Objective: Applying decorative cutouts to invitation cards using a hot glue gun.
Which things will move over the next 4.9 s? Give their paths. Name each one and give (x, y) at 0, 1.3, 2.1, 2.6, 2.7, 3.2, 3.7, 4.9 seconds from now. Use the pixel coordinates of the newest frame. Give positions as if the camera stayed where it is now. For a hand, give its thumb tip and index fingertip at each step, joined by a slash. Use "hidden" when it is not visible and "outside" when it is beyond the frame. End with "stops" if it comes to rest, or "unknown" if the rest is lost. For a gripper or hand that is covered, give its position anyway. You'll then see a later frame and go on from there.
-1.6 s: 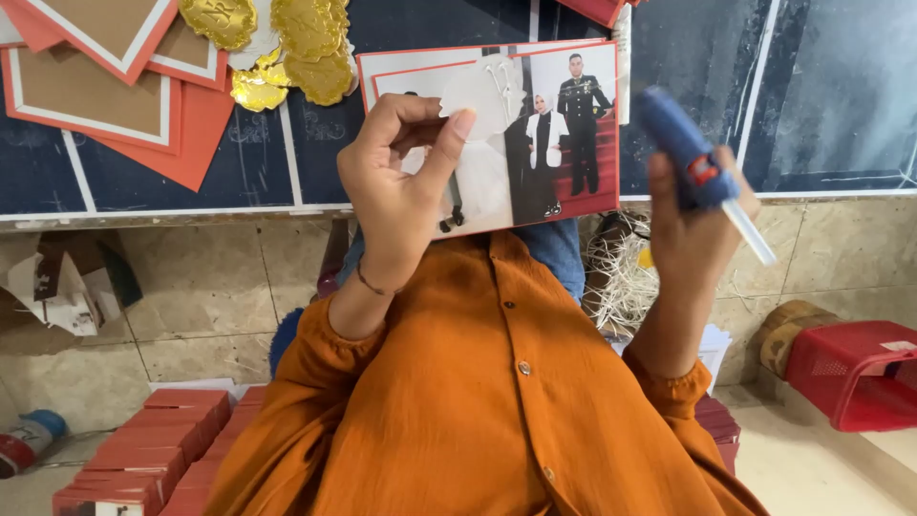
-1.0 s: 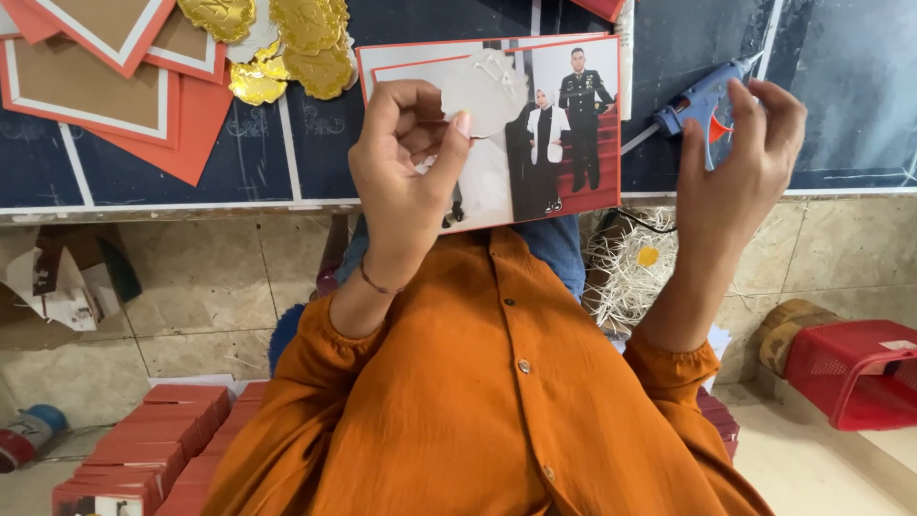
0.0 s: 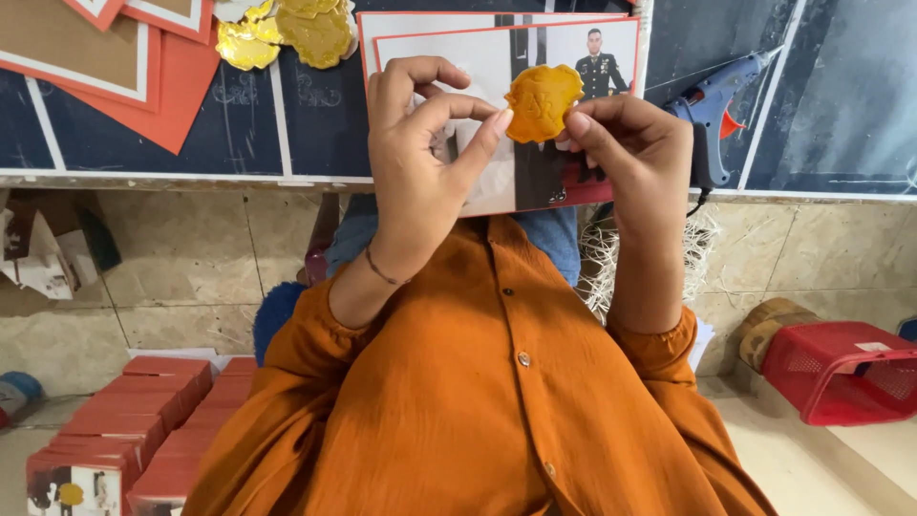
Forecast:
gold foil seal cutout: (543, 103) (515, 128) (514, 128) (514, 129) (513, 129) hidden hidden hidden
left hand: (505, 109)/(495, 114) (485, 131)/(468, 150) (486, 134)/(465, 153) (488, 137)/(461, 155) (491, 141)/(454, 153) unknown
right hand: (569, 118)/(569, 115) (540, 139)/(557, 146) (540, 138)/(559, 152) (540, 140)/(564, 153) (538, 140)/(554, 115) (666, 99)/(663, 86) (610, 133)/(645, 124) outside

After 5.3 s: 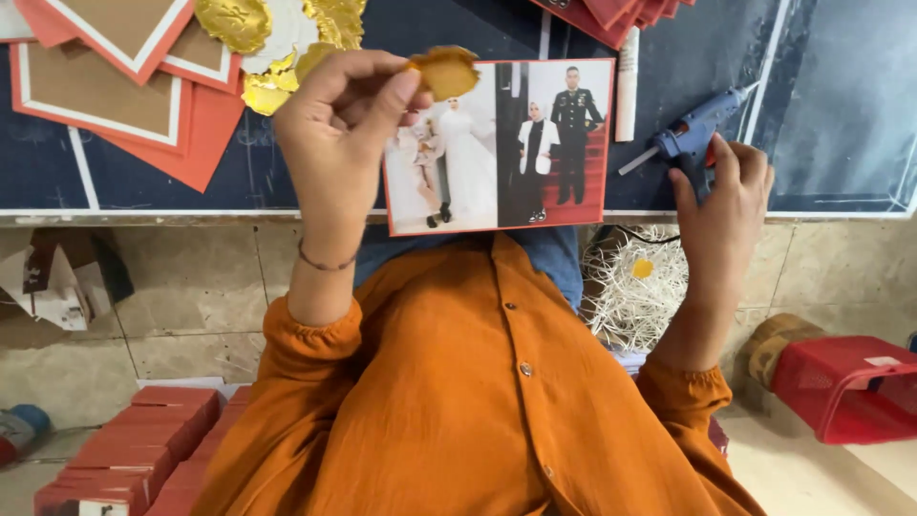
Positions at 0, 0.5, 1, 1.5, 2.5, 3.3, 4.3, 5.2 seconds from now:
blue hot glue gun: (698, 132) (729, 187) (635, 203) (628, 206) (633, 198) (717, 108) (674, 116) (674, 116)
gold foil seal cutout: (443, 73) (528, 129) (526, 140) (517, 129) (505, 131) (499, 128) (531, 135) (501, 146)
left hand: (412, 80)/(408, 74) (502, 140)/(488, 110) (504, 152)/(489, 149) (496, 149)/(479, 141) (481, 153)/(462, 143) (470, 141)/(461, 121) (485, 147)/(476, 139) (471, 150)/(458, 162)
right hand: (677, 173)/(717, 140) (682, 206)/(698, 190) (602, 211)/(631, 207) (595, 215)/(627, 222) (597, 204)/(633, 219) (691, 147)/(728, 123) (558, 146)/(560, 142) (521, 156)/(533, 162)

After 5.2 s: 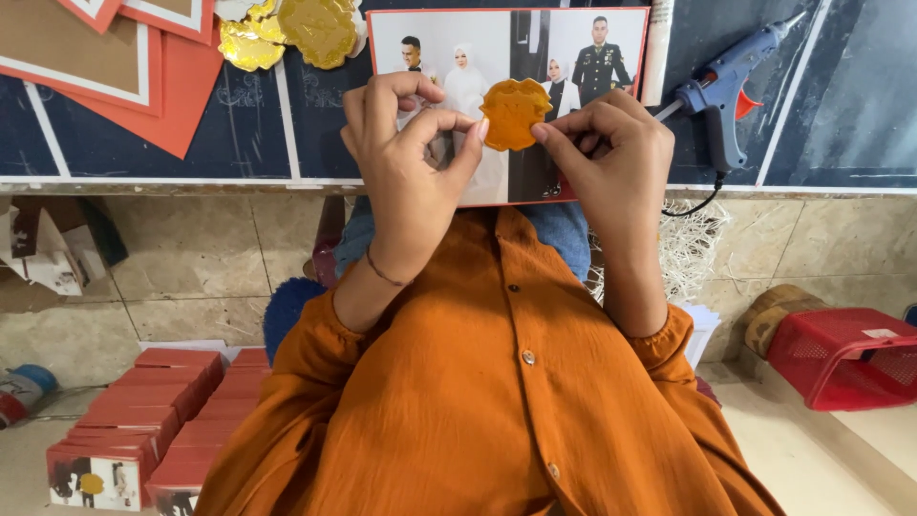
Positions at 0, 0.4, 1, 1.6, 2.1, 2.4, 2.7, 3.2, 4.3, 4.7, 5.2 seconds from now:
gold foil seal cutout: (514, 113) (513, 114) (511, 115) (508, 116) (516, 117) (519, 118) (524, 106) (586, 79) hidden hidden hidden
red-bordered photo invitation card: (507, 107) (507, 107) (507, 107) (507, 107) (507, 107) (509, 108) (519, 106) (585, 83) hidden hidden hidden
gold foil seal cutout: hidden hidden hidden hidden hidden hidden (305, 22) (300, 53) (577, 125) (544, 113) (483, 93)
gold foil seal cutout: hidden hidden hidden hidden hidden hidden hidden hidden hidden (488, 64) outside
left hand: (481, 118)/(466, 132) (482, 116)/(466, 132) (484, 118)/(464, 137) (500, 90)/(444, 46) (635, 133)/outside (609, 84)/outside (333, 19)/outside (267, 37)/(248, 23) (555, 150)/(543, 140) (483, 99)/(472, 97) (445, 97)/(447, 99)
right hand: (536, 124)/(550, 132) (534, 124)/(554, 136) (533, 125)/(553, 138) (537, 122)/(527, 94) (672, 111)/(682, 98) (598, 139)/(636, 127) (617, 135)/(630, 135) (706, 113)/(697, 110) (574, 129)/(607, 170) (548, 109)/(578, 127) (493, 109)/(505, 114)

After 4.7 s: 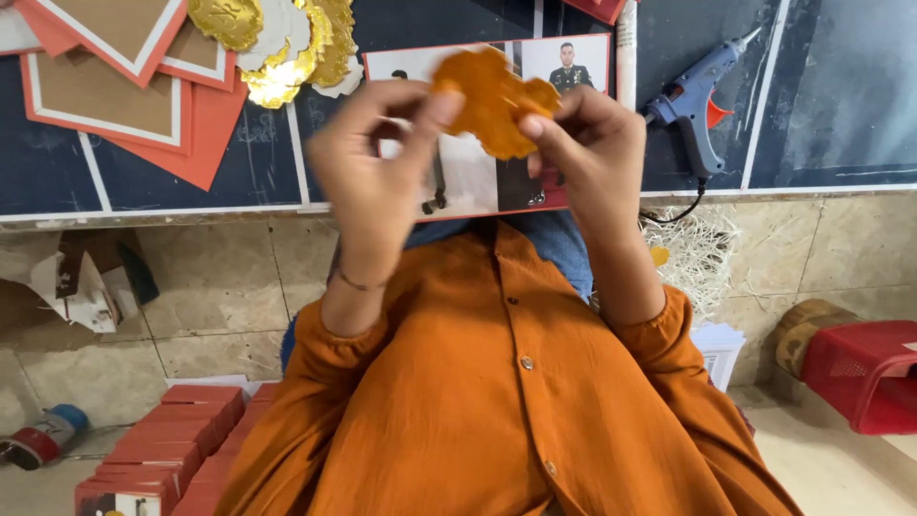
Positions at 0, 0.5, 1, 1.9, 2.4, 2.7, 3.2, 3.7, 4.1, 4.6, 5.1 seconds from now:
blue hot glue gun: (692, 95) (692, 95) (692, 95) (772, 109) (615, 178) (610, 178) (594, 198) (612, 163) (598, 185) (714, 73) (696, 73)
gold foil seal cutout: (513, 118) (455, 102) (534, 100) (523, 117) (512, 121) (508, 119) (477, 94) (491, 115) (477, 105) (489, 105) (508, 115)
gold foil seal cutout: (467, 83) (426, 18) stops
left hand: (452, 104)/(444, 105) (419, 104)/(424, 109) (544, 147)/(530, 108) (507, 125)/(498, 136) (494, 130)/(486, 148) (493, 130)/(483, 148) (465, 114)/(456, 121) (476, 128)/(474, 136) (463, 123)/(456, 131) (467, 122)/(464, 120) (476, 125)/(474, 132)
right hand: (521, 117)/(550, 132) (466, 116)/(479, 121) (545, 122)/(550, 119) (729, 167)/(736, 112) (591, 194)/(611, 189) (586, 192)/(611, 194) (573, 210)/(605, 219) (586, 181)/(623, 192) (575, 200)/(616, 215) (691, 120)/(730, 90) (510, 157)/(541, 133)

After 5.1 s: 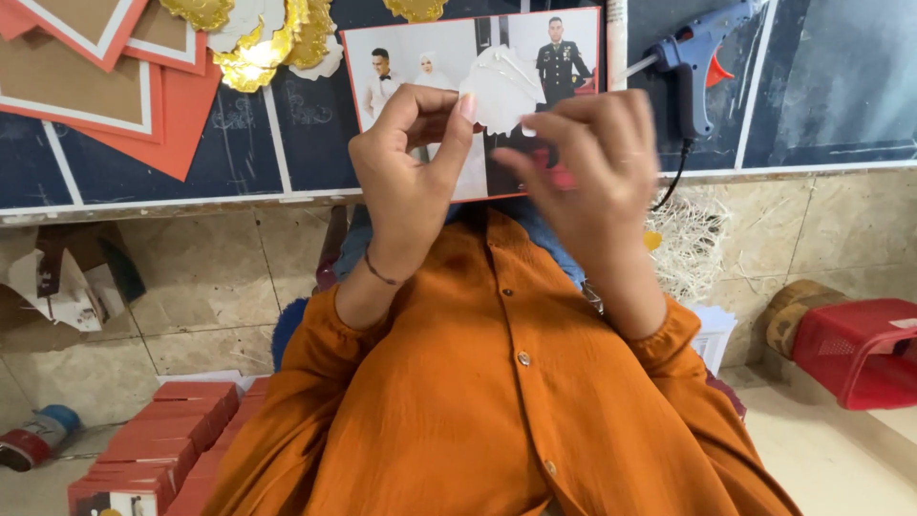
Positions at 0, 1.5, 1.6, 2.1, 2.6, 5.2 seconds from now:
gold foil seal cutout: (502, 90) (487, 106) (487, 106) (485, 107) (485, 108) hidden
red-bordered photo invitation card: (474, 107) (474, 107) (474, 107) (474, 107) (474, 107) outside
gold foil seal cutout: (414, 6) (414, 6) (414, 6) hidden hidden outside
left hand: (468, 101)/(466, 110) (458, 111)/(445, 125) (459, 110)/(445, 126) (457, 111)/(443, 126) (457, 113)/(442, 130) outside
right hand: (504, 136)/(536, 110) (510, 110)/(523, 113) (509, 109)/(523, 113) (507, 112)/(526, 118) (507, 113)/(525, 119) outside

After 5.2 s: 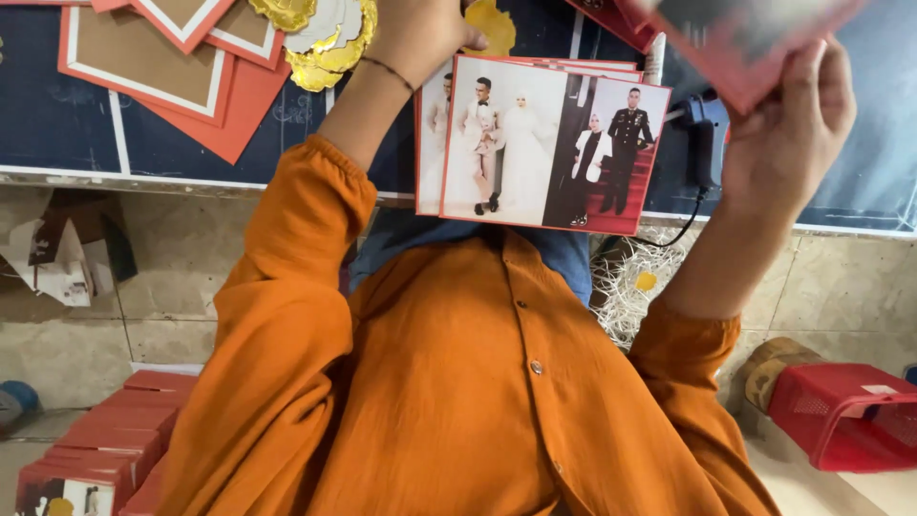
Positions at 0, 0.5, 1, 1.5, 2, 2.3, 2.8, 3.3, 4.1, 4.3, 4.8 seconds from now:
blue hot glue gun: (705, 132) (705, 132) (705, 132) (714, 117) (715, 187) (649, 202) (638, 207) (645, 209) (635, 214) (658, 209) (651, 193)
gold foil seal cutout: (487, 29) (562, 101) (590, 114) (571, 127) (568, 134) (561, 135) (551, 119) (546, 118) (537, 113) (542, 118) (546, 121)
left hand: (486, 37)/(454, 20) (564, 82)/(556, 74) (611, 147)/(590, 131) (556, 141)/(541, 131) (548, 142)/(541, 150) (542, 145)/(539, 149) (531, 139)/(526, 144) (524, 135)/(516, 139) (511, 126)/(506, 130) (520, 131)/(511, 135) (522, 135)/(512, 145)
right hand: (814, 48)/(792, 55) (600, 118)/(593, 96) (613, 141)/(604, 158) (695, 152)/(734, 135) (687, 198)/(713, 175) (623, 210)/(643, 213) (613, 214)/(639, 223) (611, 216)/(645, 226) (599, 215)/(651, 248) (627, 210)/(667, 243) (617, 194)/(661, 231)

